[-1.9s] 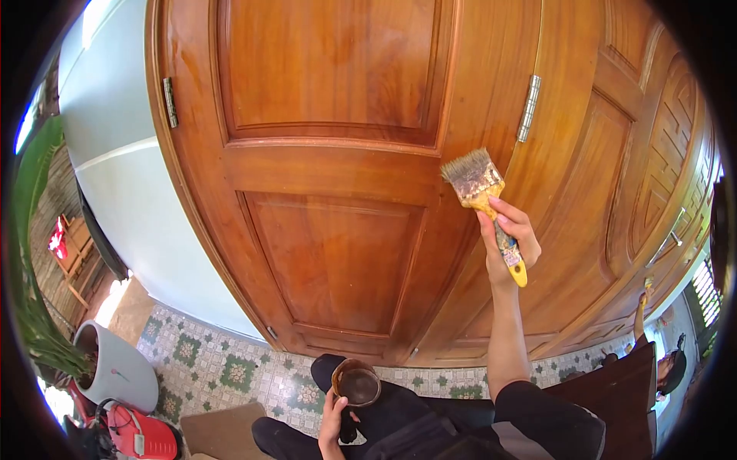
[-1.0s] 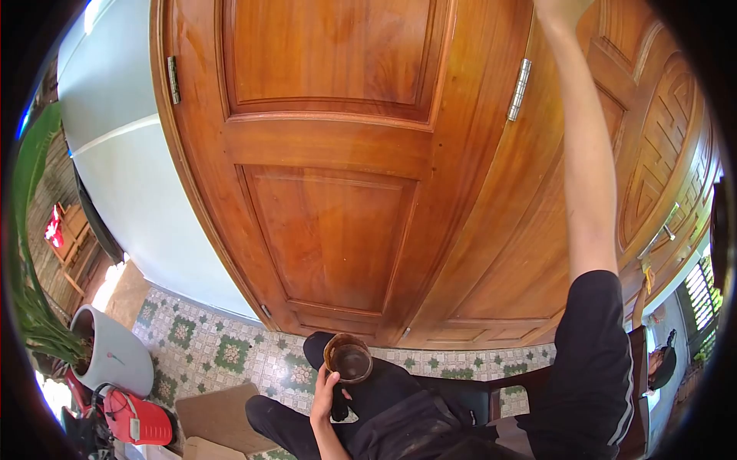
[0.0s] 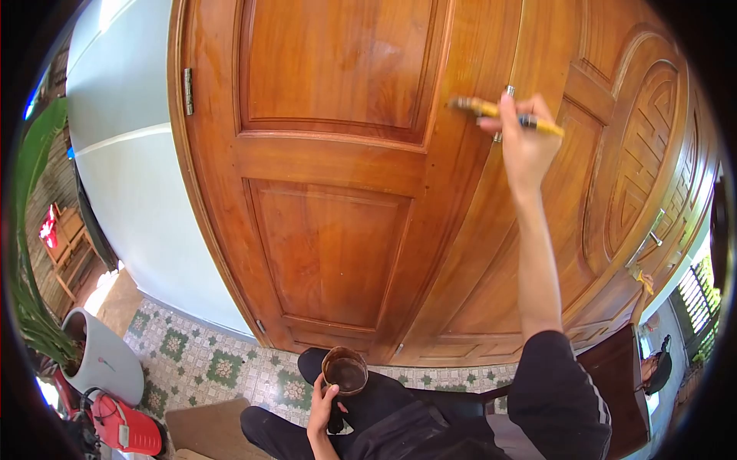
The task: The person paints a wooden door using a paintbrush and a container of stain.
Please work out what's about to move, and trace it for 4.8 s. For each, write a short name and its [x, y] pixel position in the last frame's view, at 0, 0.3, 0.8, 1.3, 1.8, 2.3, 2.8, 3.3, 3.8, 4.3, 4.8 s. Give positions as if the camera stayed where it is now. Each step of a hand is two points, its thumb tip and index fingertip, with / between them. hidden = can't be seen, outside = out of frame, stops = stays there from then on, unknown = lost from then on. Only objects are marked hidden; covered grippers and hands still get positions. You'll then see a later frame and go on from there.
yellow-handled paintbrush: [502, 113] [509, 41] [433, 237] [386, 199] [298, 186] [486, 205] [301, 157] [427, 211] [274, 191] [418, 218] [284, 172]
right hand: [503, 96]/[509, 119] [509, 31]/[521, 56] [431, 220]/[444, 234] [379, 192]/[384, 189] [297, 189]/[300, 181] [483, 199]/[486, 192] [292, 162]/[291, 153] [422, 204]/[423, 198] [270, 193]/[266, 185] [417, 211]/[417, 205] [278, 172]/[274, 161]

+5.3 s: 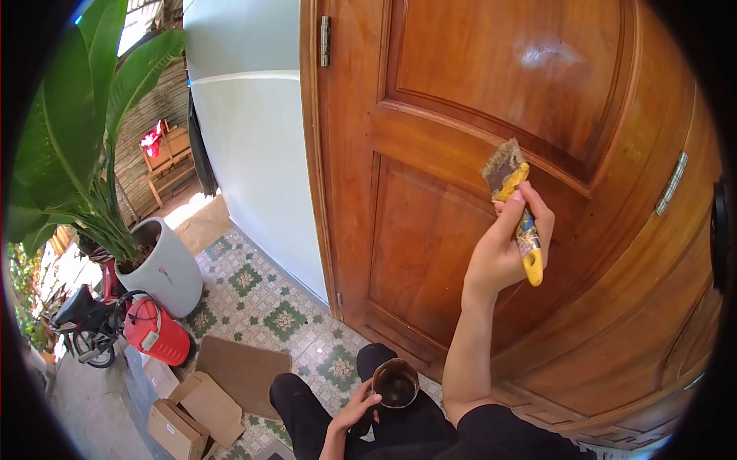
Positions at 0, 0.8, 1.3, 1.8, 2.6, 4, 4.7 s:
yellow-handled paintbrush: [517, 204] [463, 191] [371, 161] [588, 317] [519, 291] [536, 303] [429, 250]
right hand: [512, 191]/[516, 181] [455, 182]/[460, 169] [368, 164]/[366, 155] [590, 317]/[594, 310] [521, 294]/[524, 295] [535, 305]/[541, 301] [422, 251]/[427, 247]

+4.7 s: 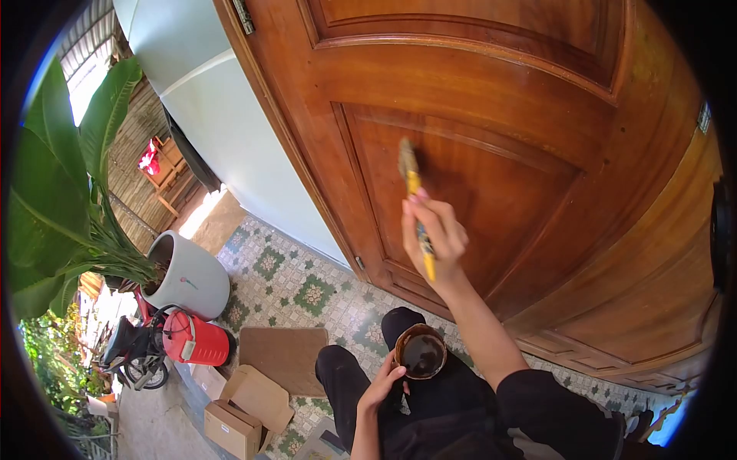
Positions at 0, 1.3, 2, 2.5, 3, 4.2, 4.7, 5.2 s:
yellow-handled paintbrush: [417, 204] [395, 231] [532, 287] [490, 350] [501, 372] [662, 320] [531, 421] [500, 441]
brown stain container with black handle: [420, 352] [427, 352] [419, 352] [421, 358] [421, 356] [402, 364] [408, 407] [430, 417]
left hand: [405, 367]/[402, 345] [413, 367]/[407, 345] [406, 368]/[404, 346] [414, 371]/[402, 349] [413, 368]/[397, 346] [393, 374]/[394, 366] [388, 428]/[399, 412] [415, 454]/[393, 416]
right hand: [409, 206]/[413, 201] [394, 235]/[389, 229] [519, 278]/[515, 273] [471, 358]/[463, 346] [492, 385]/[485, 373] [671, 322]/[663, 307] [563, 399]/[545, 404] [485, 447]/[480, 441]

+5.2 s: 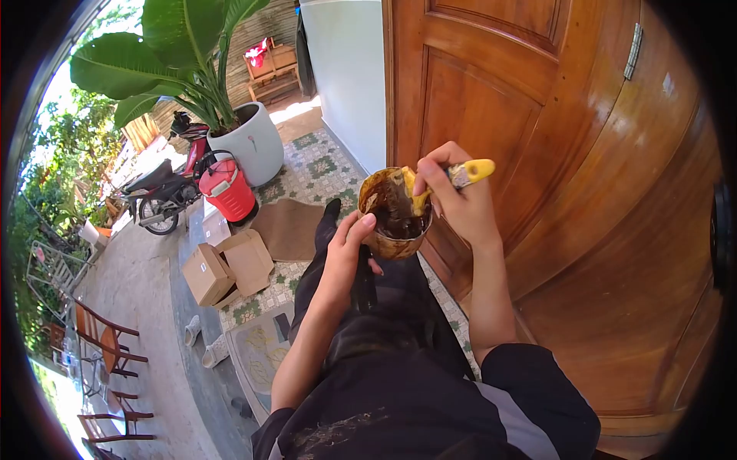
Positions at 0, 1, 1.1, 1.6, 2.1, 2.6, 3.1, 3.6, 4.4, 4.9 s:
yellow-handled paintbrush: [435, 185] [450, 191] [445, 202] [468, 193] [590, 176] [684, 91] hidden [644, 171] [643, 154] hidden
brown stain container with black handle: [394, 213] [412, 210] [413, 217] [416, 229] [412, 206] [409, 209] [397, 219] [390, 218] stops
left hand: [369, 218]/[366, 216] [383, 211]/[388, 217] [389, 217]/[390, 222] [397, 225]/[401, 233] [389, 204]/[397, 213] [384, 210]/[397, 219] [382, 219]/[387, 217] [372, 217]/[376, 216] stops
right hand: [423, 163]/[421, 173] [431, 189]/[437, 197] [427, 194]/[433, 202] [458, 179]/[459, 188] [608, 198]/[599, 200] unknown

